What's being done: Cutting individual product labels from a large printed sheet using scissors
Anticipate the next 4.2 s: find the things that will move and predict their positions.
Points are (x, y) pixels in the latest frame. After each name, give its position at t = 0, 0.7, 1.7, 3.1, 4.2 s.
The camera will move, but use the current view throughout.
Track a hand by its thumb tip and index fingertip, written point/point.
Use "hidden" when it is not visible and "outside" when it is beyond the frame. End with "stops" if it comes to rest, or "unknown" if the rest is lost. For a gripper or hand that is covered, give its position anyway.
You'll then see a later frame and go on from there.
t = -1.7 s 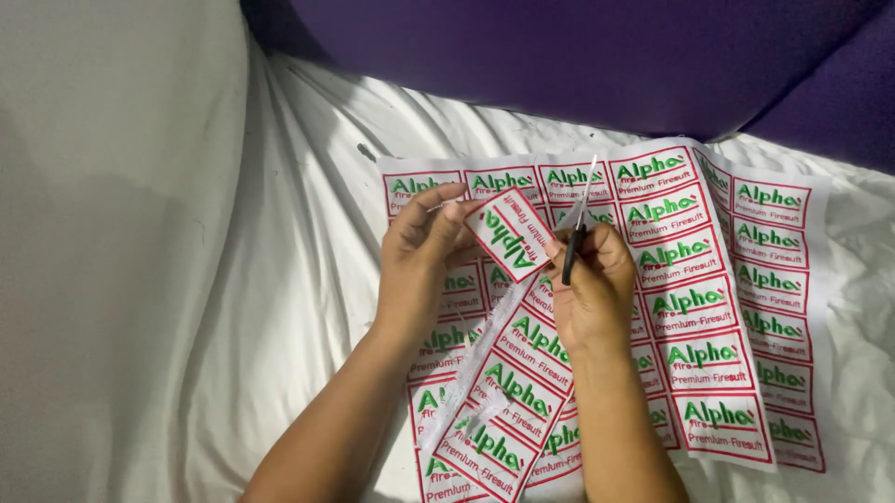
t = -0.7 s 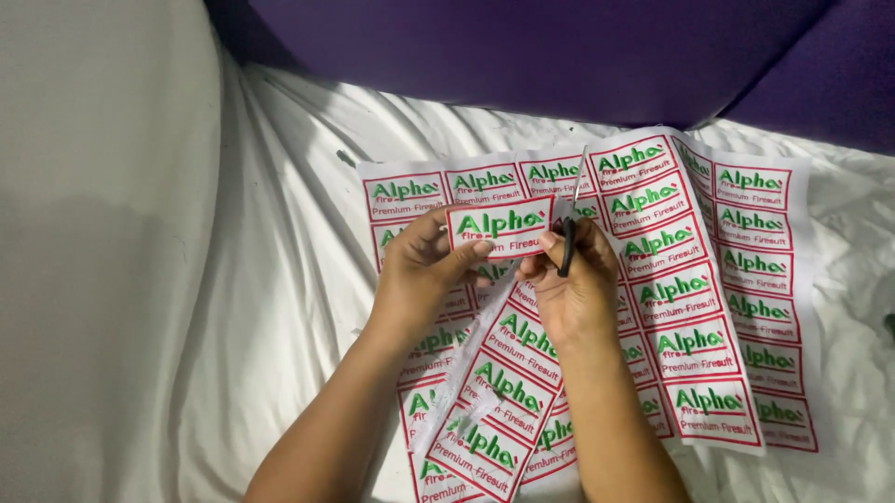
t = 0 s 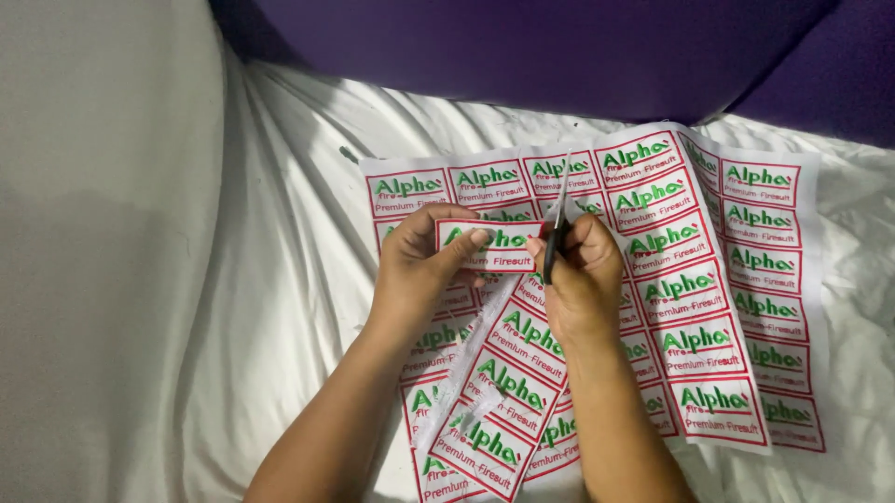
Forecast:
embroidered Alpha label: (489, 246) (484, 241) (484, 240) (410, 217) (408, 216)
black-handled scissors: (558, 224) (557, 223) (555, 222) (487, 256) (487, 253)
left hand: (478, 230)/(473, 225) (414, 198)/(434, 209) (486, 239)/(470, 210) (433, 211)/(406, 197) (425, 209)/(392, 188)
right hand: (526, 239)/(561, 250) (526, 237)/(559, 250) (523, 238)/(555, 252) (481, 289)/(509, 274) (486, 284)/(510, 273)

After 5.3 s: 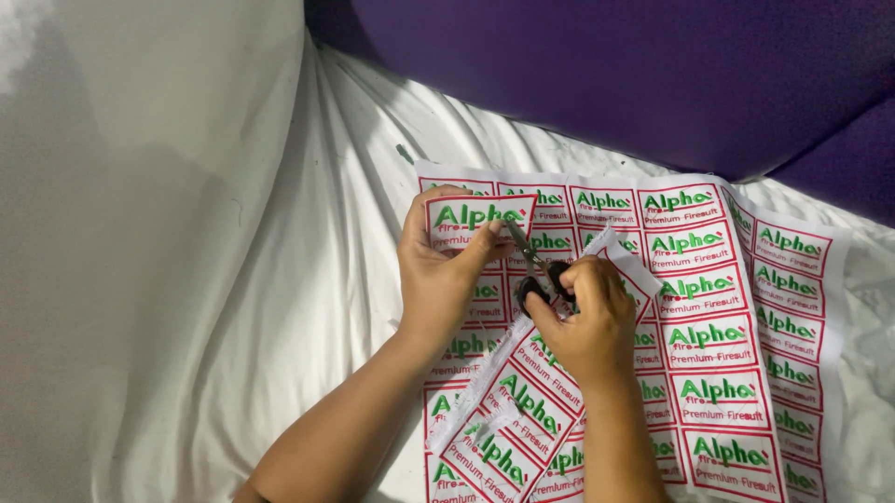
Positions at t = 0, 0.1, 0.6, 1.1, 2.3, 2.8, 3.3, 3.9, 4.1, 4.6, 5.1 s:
embroidered Alpha label: (478, 222) (478, 222) (477, 222) (473, 220) (503, 231) (530, 246) (526, 249) (531, 251) stops
black-handled scissors: (538, 264) (538, 264) (546, 265) (537, 259) (599, 253) (600, 256) (594, 254) (643, 254) (598, 253) (605, 253) (622, 258)
left hand: (498, 223)/(468, 194) (498, 222)/(468, 193) (495, 220)/(465, 194) (489, 219)/(456, 192) (516, 239)/(476, 195) (548, 275)/(492, 198) (558, 273)/(545, 249) (559, 280)/(545, 249) (560, 283)/(547, 254) stops
right hand: (532, 287)/(566, 287) (532, 287)/(566, 286) (539, 287)/(569, 289) (538, 286)/(572, 284) (570, 269)/(605, 279) (565, 270)/(592, 283) (559, 273)/(587, 284) (605, 257)/(631, 279) (572, 261)/(603, 276) (579, 259)/(609, 279) (576, 264)/(609, 256)

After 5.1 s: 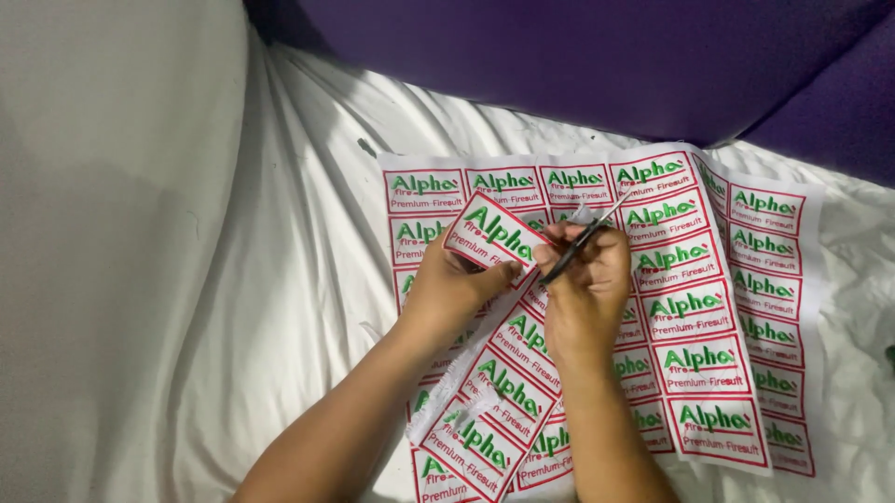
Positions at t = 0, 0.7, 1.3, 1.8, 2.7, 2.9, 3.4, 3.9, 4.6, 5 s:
embroidered Alpha label: (499, 239) (497, 235) (472, 222) (436, 210) (429, 208) (430, 209) (436, 210) (488, 229) (505, 231) (516, 225)
black-handled scissors: (587, 235) (617, 228) (559, 238) (521, 245) (498, 246) (499, 246) (537, 238) (553, 236) (572, 226) (587, 221)
left hand: (522, 267)/(512, 242) (515, 265)/(504, 244) (491, 238)/(484, 231) (459, 214)/(450, 211) (453, 213)/(440, 206) (456, 214)/(441, 207) (470, 214)/(455, 211) (522, 257)/(509, 241) (496, 233)/(488, 235) (484, 222)/(497, 228)
right hand: (543, 245)/(576, 234) (583, 235)/(631, 235) (524, 255)/(561, 247) (498, 260)/(536, 262) (499, 270)/(530, 267) (499, 267)/(530, 268) (508, 260)/(532, 265) (527, 258)/(566, 233) (542, 243)/(582, 227) (561, 237)/(593, 226)

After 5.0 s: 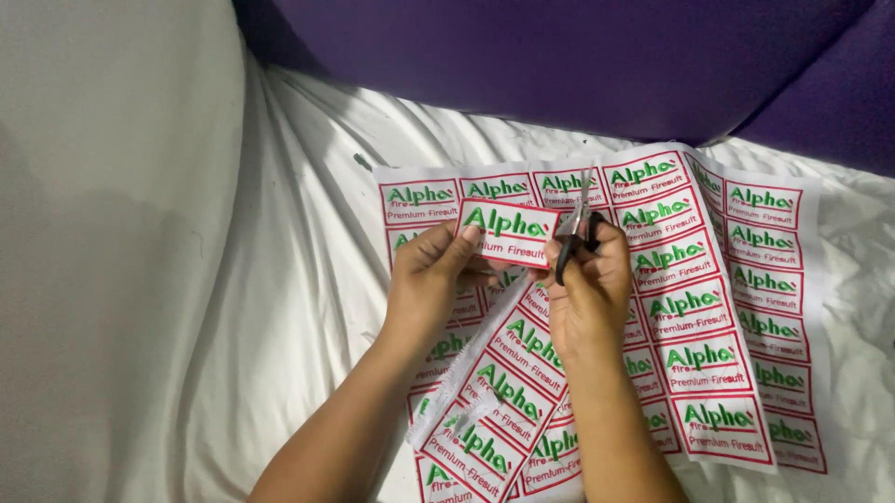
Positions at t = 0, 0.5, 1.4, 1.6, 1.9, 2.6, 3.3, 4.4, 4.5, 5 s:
embroidered Alpha label: (508, 233) (514, 228) (507, 231) (511, 233) (525, 224) (514, 234) (498, 230) (463, 217) (451, 213) (431, 208)
black-handled scissors: (576, 226) (579, 224) (606, 225) (579, 224) (600, 222) (595, 228) (566, 234) (558, 241) (532, 248) (516, 251)
left hand: (475, 232)/(489, 237) (448, 212)/(445, 215) (490, 246)/(486, 243) (490, 244)/(488, 246) (431, 206)/(454, 229) (498, 247)/(490, 248) (496, 245)/(488, 249) (482, 233)/(471, 227) (471, 229)/(460, 222) (451, 222)/(441, 215)
right hand: (551, 243)/(583, 231) (552, 243)/(588, 233) (574, 237)/(601, 227) (558, 241)/(593, 229) (570, 239)/(602, 231) (567, 238)/(598, 230) (544, 251)/(575, 236) (534, 253)/(577, 250) (524, 263)/(560, 255) (521, 267)/(548, 260)

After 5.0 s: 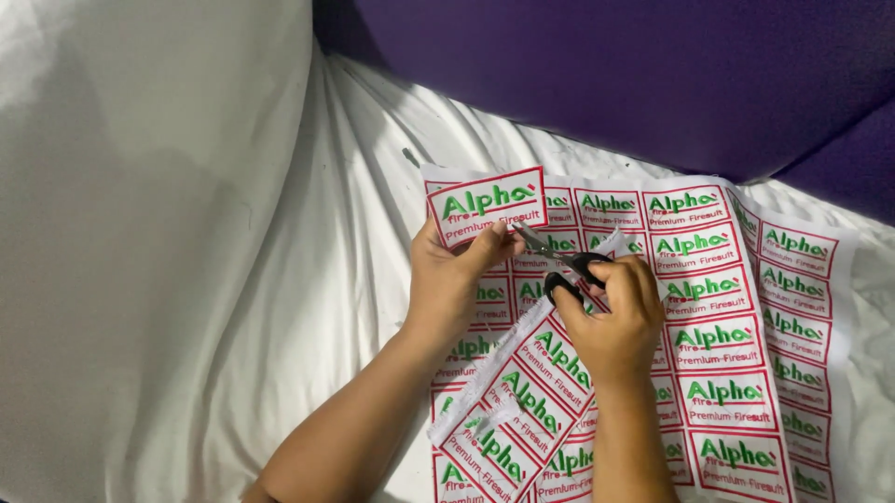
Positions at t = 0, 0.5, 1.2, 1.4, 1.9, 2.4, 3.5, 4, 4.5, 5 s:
left hand: (505, 223)/(495, 215) (509, 227)/(500, 215) (505, 226)/(494, 212) (507, 226)/(497, 212) (508, 226)/(499, 212) (506, 225)/(494, 211) (497, 218)/(474, 200) (497, 225)/(487, 212) (500, 228)/(485, 206) (491, 224)/(483, 215)
right hand: (562, 276)/(592, 273) (568, 276)/(591, 281) (553, 278)/(589, 270) (556, 279)/(587, 275) (559, 274)/(583, 284) (552, 279)/(585, 275) (550, 284)/(581, 279) (547, 289)/(579, 281) stops

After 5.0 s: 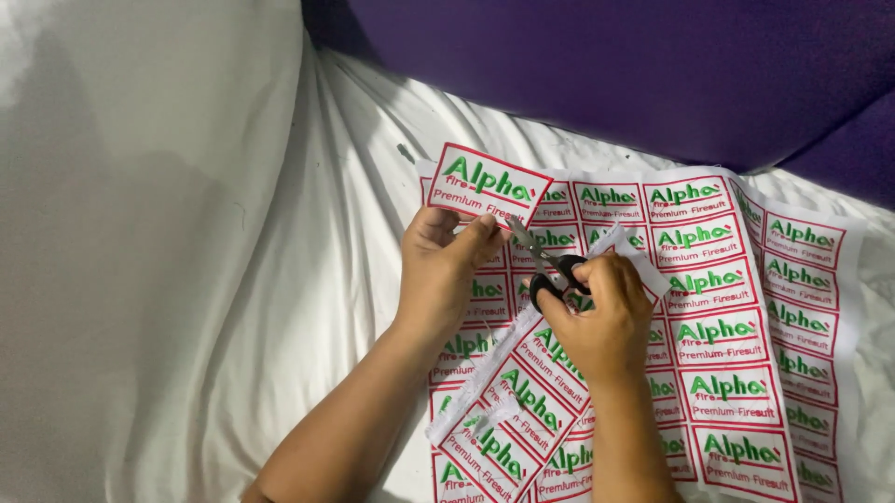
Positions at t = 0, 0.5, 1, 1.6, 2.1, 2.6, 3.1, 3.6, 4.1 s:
embroidered Alpha label: (487, 189) (491, 191) (490, 190) (480, 187) (472, 195) (575, 229) (527, 240) (527, 238) (523, 233)
black-handled scissors: (544, 258) (540, 262) (541, 261) (546, 260) (546, 258) (629, 249) (656, 246) (654, 247) (639, 248)
left hand: (488, 220)/(479, 211) (495, 225)/(481, 214) (494, 224)/(481, 216) (487, 218)/(474, 210) (499, 220)/(483, 207) (531, 245)/(526, 244) (533, 242)/(521, 230) (532, 241)/(517, 231) (530, 233)/(513, 225)
right hand: (542, 281)/(579, 280) (536, 277)/(575, 283) (538, 274)/(574, 287) (543, 282)/(575, 283) (540, 282)/(574, 279) (592, 257)/(626, 260) (615, 248)/(640, 254) (611, 252)/(641, 259) (604, 253)/(641, 265)

